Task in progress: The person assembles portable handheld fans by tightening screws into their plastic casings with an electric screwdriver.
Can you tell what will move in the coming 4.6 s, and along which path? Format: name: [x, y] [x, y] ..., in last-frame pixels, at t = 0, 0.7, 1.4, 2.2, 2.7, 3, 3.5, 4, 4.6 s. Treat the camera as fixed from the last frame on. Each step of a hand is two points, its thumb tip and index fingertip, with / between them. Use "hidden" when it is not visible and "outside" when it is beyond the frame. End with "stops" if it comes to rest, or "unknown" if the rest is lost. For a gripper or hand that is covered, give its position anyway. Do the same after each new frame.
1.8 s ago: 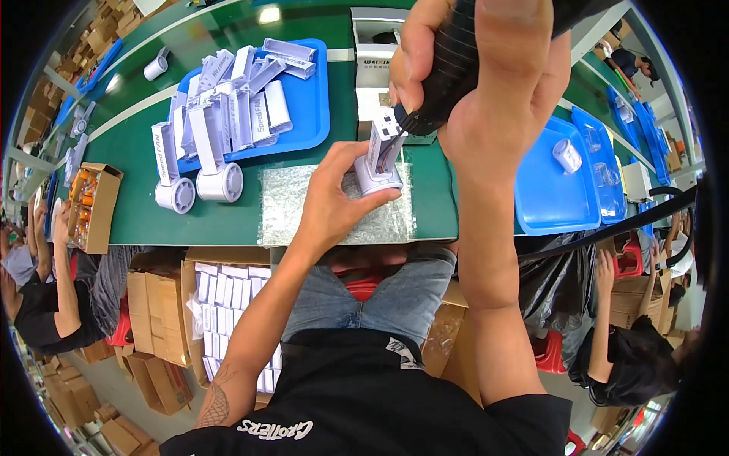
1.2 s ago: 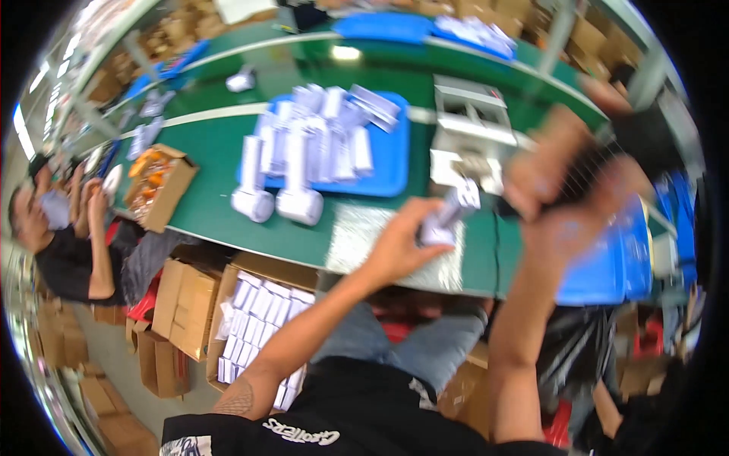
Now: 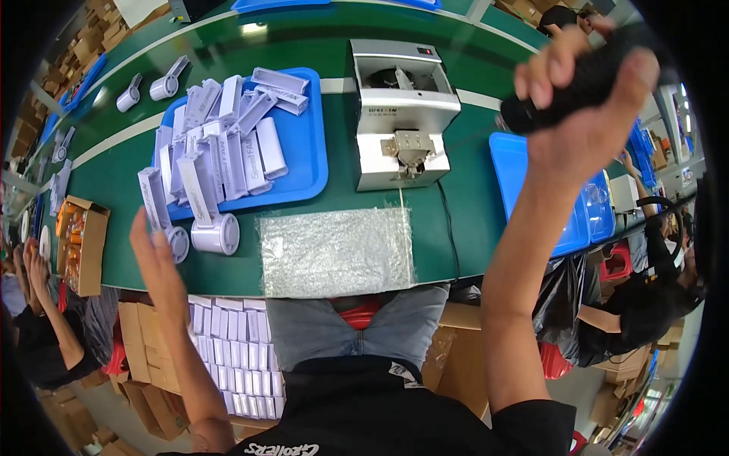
black electric screwdriver: [587, 80] [561, 119] [537, 168] [526, 112] [515, 137] [525, 194] hidden hidden hidden
white handheld fan: [163, 222] [363, 208] [378, 212] [366, 210] [370, 209] [369, 209] [373, 209] stops
left hand: [154, 233]/[136, 209] [376, 255]/[348, 205] [384, 248]/[367, 197] [379, 251]/[361, 202] [381, 250]/[363, 201] [380, 250]/[360, 201] [382, 251]/[362, 202] stops
right hand: [642, 72]/[580, 17] [646, 80]/[609, 46] [650, 135]/[554, 60] [652, 60]/[591, 15] [640, 80]/[593, 35] [688, 177]/[578, 53] unknown

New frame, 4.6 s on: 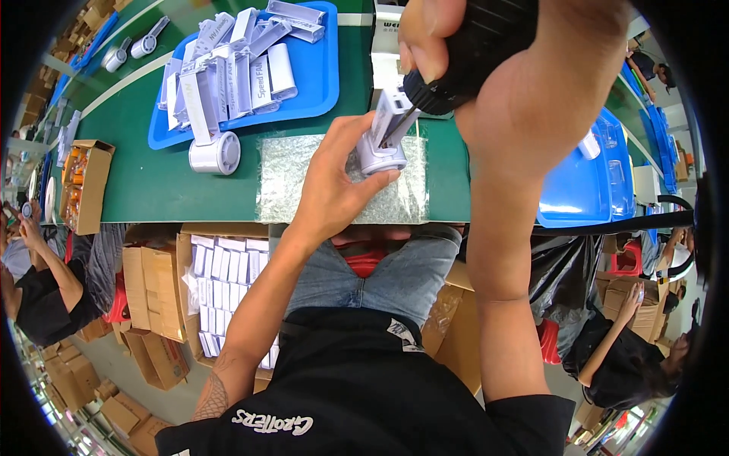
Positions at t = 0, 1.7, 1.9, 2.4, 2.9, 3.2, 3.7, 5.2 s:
black electric screwdriver: hidden [527, 43] [539, 43] [491, 35] [517, 36] [505, 32] [497, 31] [614, 69]
white handheld fan: [385, 137] [385, 132] [388, 132] [384, 135] [384, 132] [386, 134] [390, 126] [138, 43]
left hand: [392, 177]/[378, 119] [392, 176]/[374, 120] [392, 175]/[374, 120] [392, 176]/[374, 121] [391, 173]/[377, 121] [391, 175]/[375, 122] [391, 172]/[379, 118] [223, 150]/[177, 130]

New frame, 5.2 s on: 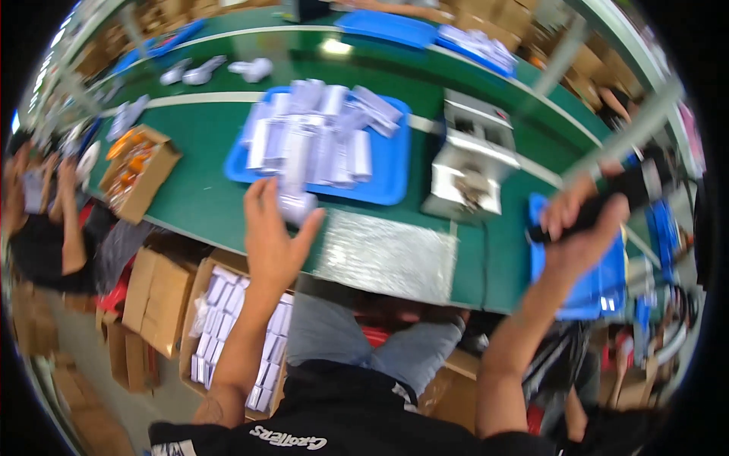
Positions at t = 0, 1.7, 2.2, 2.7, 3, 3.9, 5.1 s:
black electric screwdriver: [604, 203] [527, 171] [541, 137] [561, 166] [529, 170] [573, 138] [525, 167]
white handheld fan: [295, 188] [440, 227] [445, 230] [447, 229] [451, 232] [459, 224] [463, 236]
left hand: [308, 207]/[273, 173] [426, 261]/[427, 215] [434, 261]/[432, 219] stops
right hand: [628, 207]/[605, 159] [591, 154]/[554, 141] [614, 98]/[595, 91] [630, 129]/[596, 107] [612, 154]/[579, 115] [651, 131]/[632, 113] [595, 147]/[573, 119]

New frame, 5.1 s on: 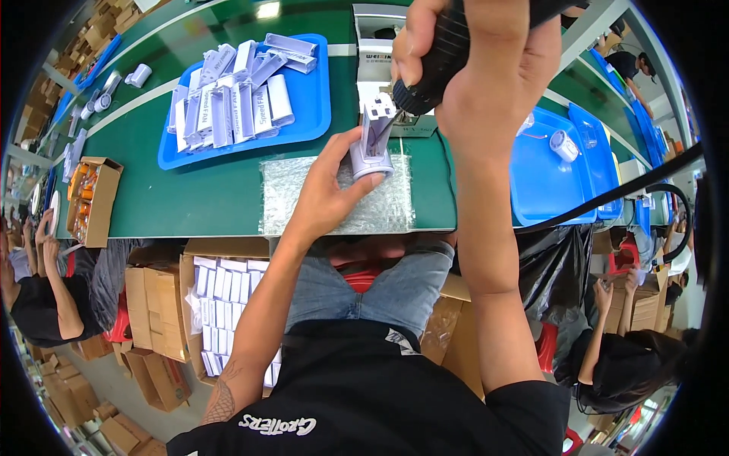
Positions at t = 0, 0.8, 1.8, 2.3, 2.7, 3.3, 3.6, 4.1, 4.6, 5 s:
black electric screwdriver: [447, 48] [420, 60] [507, 34] stops
white handheld fan: [374, 141] [372, 141] [175, 48] [140, 71] stops
white fan handle casing: hidden hidden hidden [267, 50] [247, 98] [299, 198] [281, 211] [272, 201] [301, 128] [301, 127]
round white fan head: [526, 121] [526, 121] [526, 121] [526, 121] [526, 121] [526, 121] [526, 121] [595, 175] [343, 183] [348, 191]
round white fan head: [564, 146] [564, 146] [564, 146] [564, 146] [567, 144] [471, 143] stops
left hand: [380, 181]/[364, 133] [383, 178]/[369, 130] [170, 51]/[157, 52] [255, 55]/[277, 36] [215, 78]/[225, 61] [291, 180]/[305, 163] [277, 205]/[296, 185] [278, 199]/[289, 178] [304, 128]/[310, 114] [312, 128]/[308, 110]
right hand: outside outside [441, 283]/[434, 241] [593, 258]/[573, 231] [552, 138]/[575, 133] [470, 144]/[467, 131] [537, 129]/[541, 128] [599, 172]/[585, 179] [343, 169]/[344, 171] [343, 168]/[342, 162]

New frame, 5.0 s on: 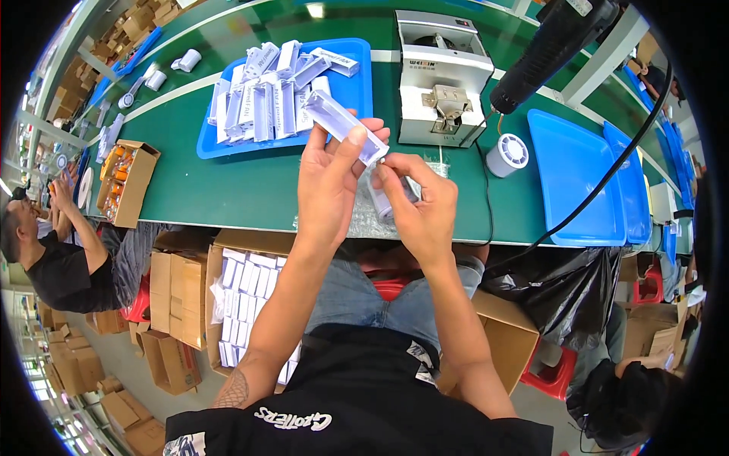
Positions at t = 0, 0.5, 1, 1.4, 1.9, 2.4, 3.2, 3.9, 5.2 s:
white fan handle casing: [345, 127] [370, 136] [414, 162] [416, 183] [397, 170] [312, 156] [263, 125] stops
round white fan head: [387, 194] [395, 193] [388, 196] [384, 195] [382, 196] [331, 193] [257, 172] stops
round white fan head: [507, 155] [507, 155] [507, 155] [507, 155] [507, 155] [507, 155] [450, 188] [352, 186] [376, 189]
white fan handle casing: hidden hidden hidden hidden hidden hidden [315, 99] [321, 88] [439, 137]
left hand: [356, 128]/[352, 112] [395, 158]/[373, 123] [405, 219]/[396, 163] [403, 222]/[397, 166] [392, 211]/[383, 169] [347, 195]/[329, 153] [363, 197]/[358, 155] [356, 186]/[368, 177] [391, 175]/[395, 172]
right hand: [384, 171]/[383, 166] [400, 181]/[413, 145] [403, 183]/[410, 147] [411, 198]/[412, 159] [401, 199]/[409, 157] [503, 116]/[535, 96] [442, 200]/[472, 154] [310, 83]/[316, 77] [416, 138]/[457, 90]

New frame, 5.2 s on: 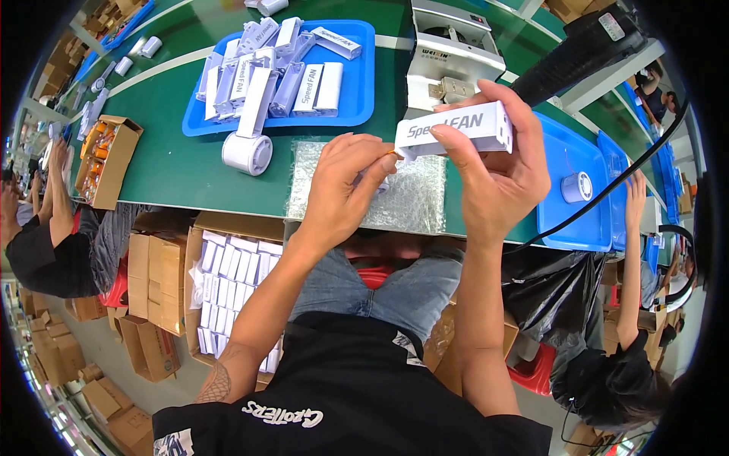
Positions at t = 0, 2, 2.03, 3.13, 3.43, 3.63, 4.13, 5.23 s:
black electric screwdriver: [575, 59] [594, 89] [602, 89] [542, 61] [536, 58] [594, 68] [537, 34] [545, 58]
round white fan head: [374, 177] [394, 157] stops
white fan handle casing: [456, 130] [411, 124] [415, 125] [421, 123] [422, 122] [417, 124] stops
left hand: [390, 163]/[393, 160] [409, 176]/[394, 133] stops
right hand: [426, 127]/[475, 83] [628, 93]/[565, 35] [641, 84]/[582, 29] unknown

